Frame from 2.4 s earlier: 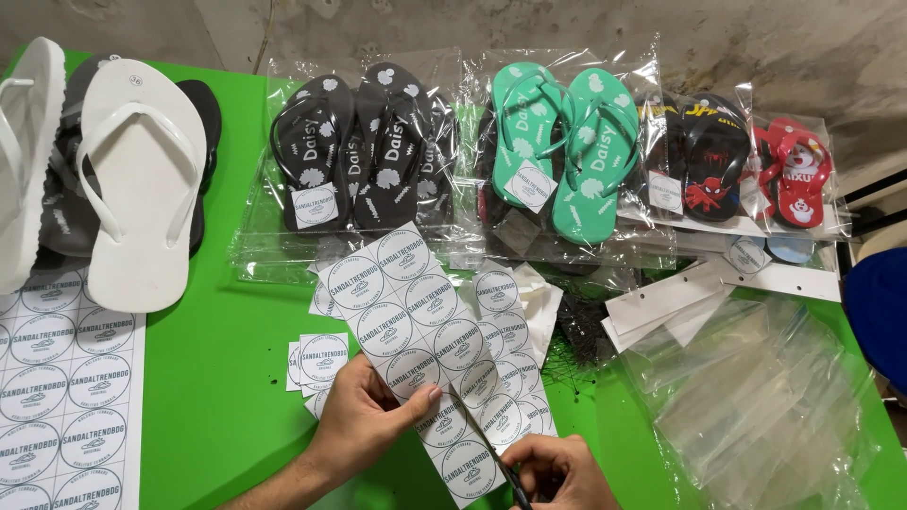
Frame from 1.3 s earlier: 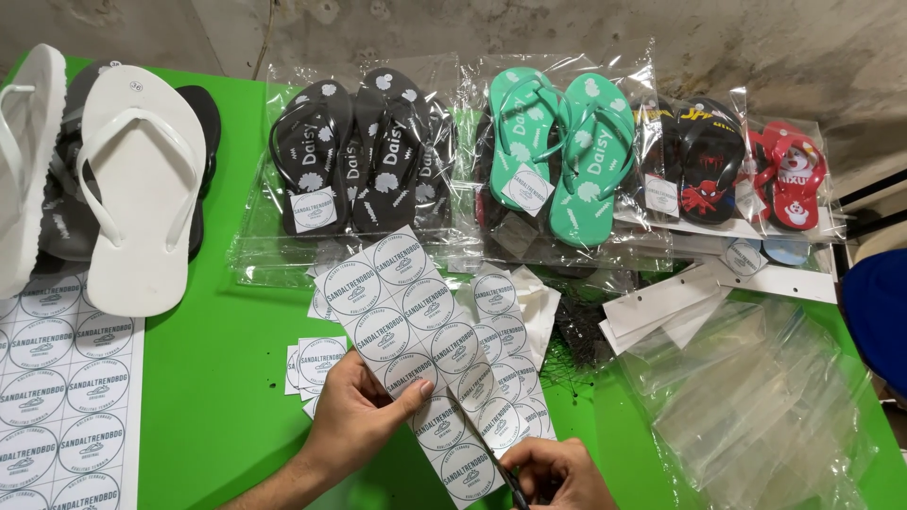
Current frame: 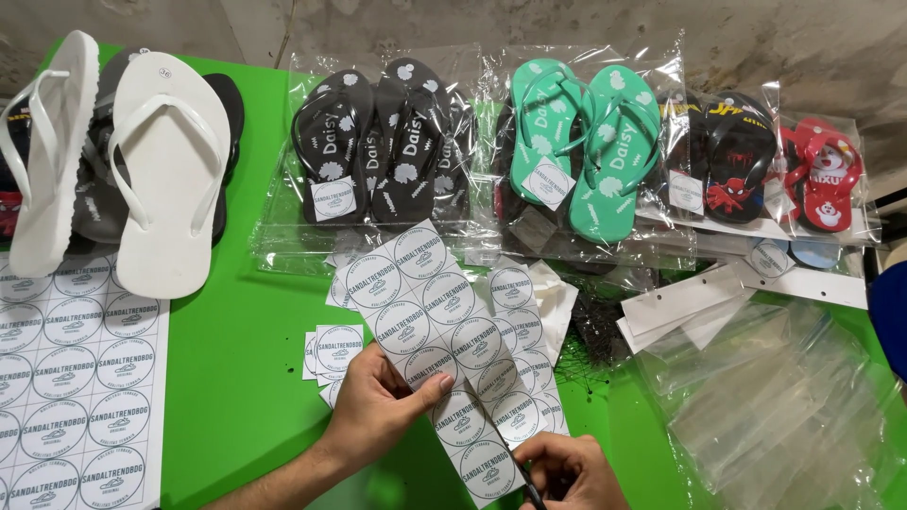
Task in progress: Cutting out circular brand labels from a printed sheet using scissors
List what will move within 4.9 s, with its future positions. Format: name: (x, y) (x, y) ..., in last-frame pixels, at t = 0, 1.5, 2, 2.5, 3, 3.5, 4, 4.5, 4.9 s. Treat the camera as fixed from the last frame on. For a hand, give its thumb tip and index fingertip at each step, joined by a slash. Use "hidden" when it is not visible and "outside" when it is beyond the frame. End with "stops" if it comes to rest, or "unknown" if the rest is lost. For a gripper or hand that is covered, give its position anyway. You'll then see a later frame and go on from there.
two-column printed label sheet: (455, 358) (456, 362) (459, 366) (459, 365) (461, 370) (461, 371) (463, 373) stops
black-handled scissors: (514, 462) (515, 464) (516, 467) (517, 466) (518, 471) (518, 472) (519, 474) stops
left hand: (448, 380)/(420, 377) (450, 387)/(424, 379) (449, 383)/(420, 393) (452, 381)/(441, 387) (454, 386)/(434, 399) (450, 384)/(404, 383) (456, 389)/(430, 406) (455, 392)/(446, 394) (457, 395)/(448, 404)

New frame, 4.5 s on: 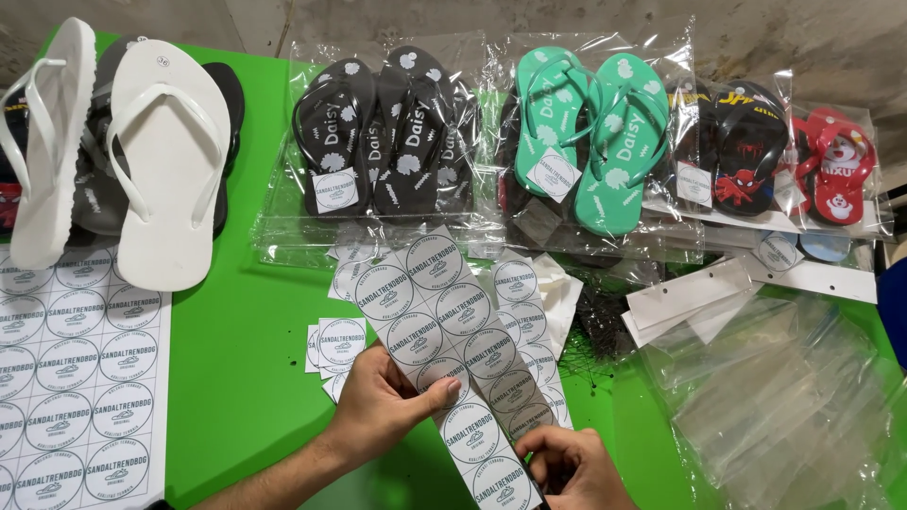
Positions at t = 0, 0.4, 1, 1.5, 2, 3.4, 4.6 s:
left hand: (457, 386)/(449, 388) (460, 389)/(451, 398) (461, 389)/(445, 412) (462, 390)/(446, 415) (462, 394)/(444, 402) (459, 388)/(434, 414) (460, 389)/(452, 395)

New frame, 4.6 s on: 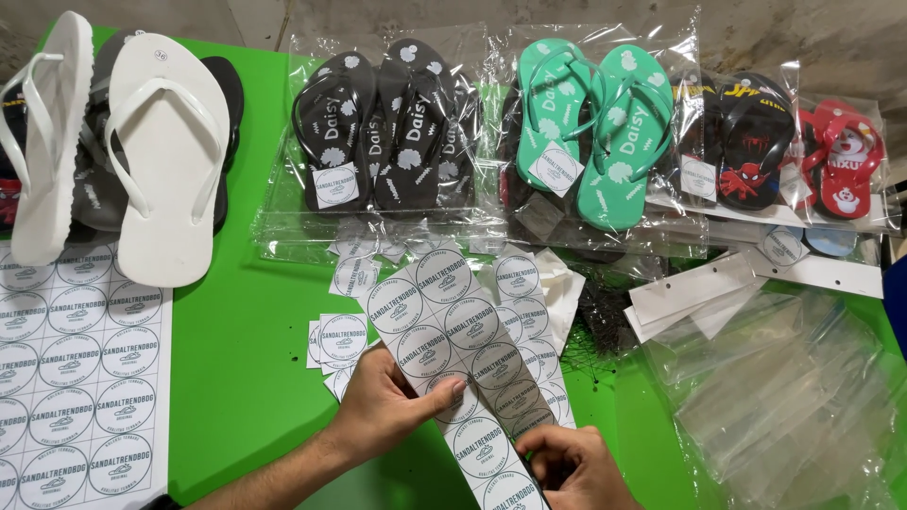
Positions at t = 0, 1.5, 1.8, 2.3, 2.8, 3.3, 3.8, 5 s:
two-column printed label sheet: (472, 380) (474, 384) (477, 389) (477, 389) (479, 392) stops
left hand: (462, 385)/(454, 391) (461, 383)/(454, 393) (463, 388)/(460, 388) (462, 387)/(456, 388) (465, 391)/(461, 389) (466, 391)/(461, 392) (457, 378)/(429, 403) (457, 380)/(425, 401)

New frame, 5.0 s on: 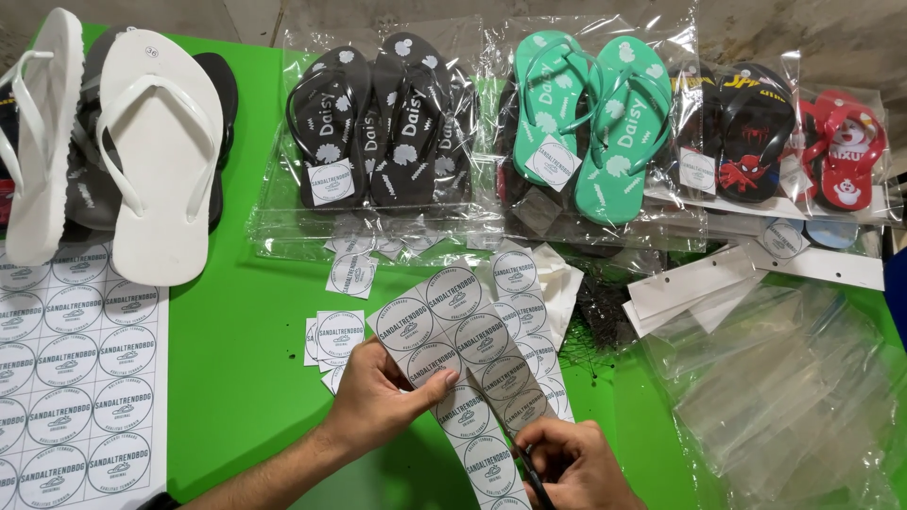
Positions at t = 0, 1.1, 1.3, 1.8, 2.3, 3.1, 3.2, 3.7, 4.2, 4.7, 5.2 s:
left hand: (454, 376)/(422, 398) (457, 380)/(457, 363) (460, 384)/(459, 377) (459, 385)/(457, 381) (462, 383)/(458, 383) (460, 384)/(457, 352) (459, 384)/(456, 350) (463, 390)/(452, 351) stops

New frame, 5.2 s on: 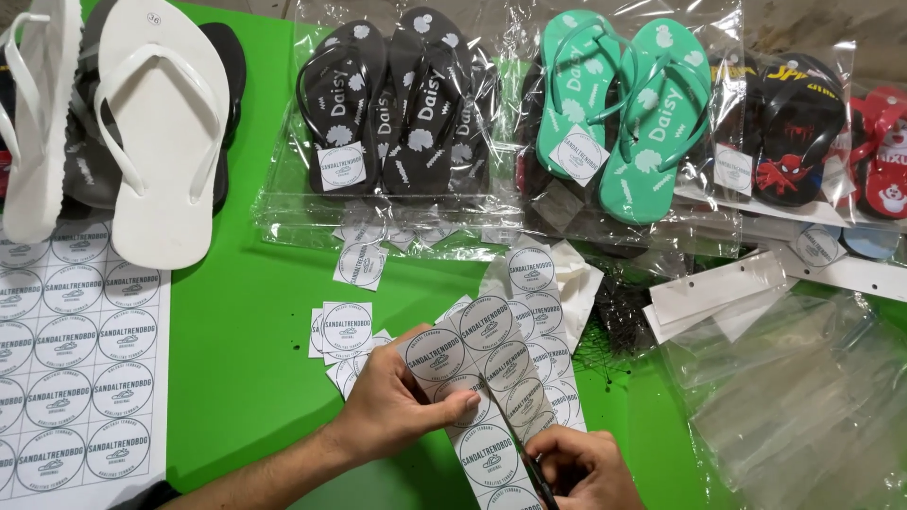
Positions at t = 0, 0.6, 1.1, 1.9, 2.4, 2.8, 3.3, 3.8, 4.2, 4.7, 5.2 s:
two-column printed label sheet: (500, 409) (502, 409) (503, 413) (502, 413) (505, 416) (505, 418) (505, 420) (505, 423) stops
left hand: (477, 402)/(468, 356) (478, 399)/(468, 356) (478, 403)/(475, 348) (464, 377)/(453, 352) (467, 384)/(455, 348) (469, 388)/(457, 352) (471, 391)/(459, 352) (472, 394)/(461, 357) (474, 395)/(463, 360) (478, 396)/(466, 366) (480, 401)/(465, 375)

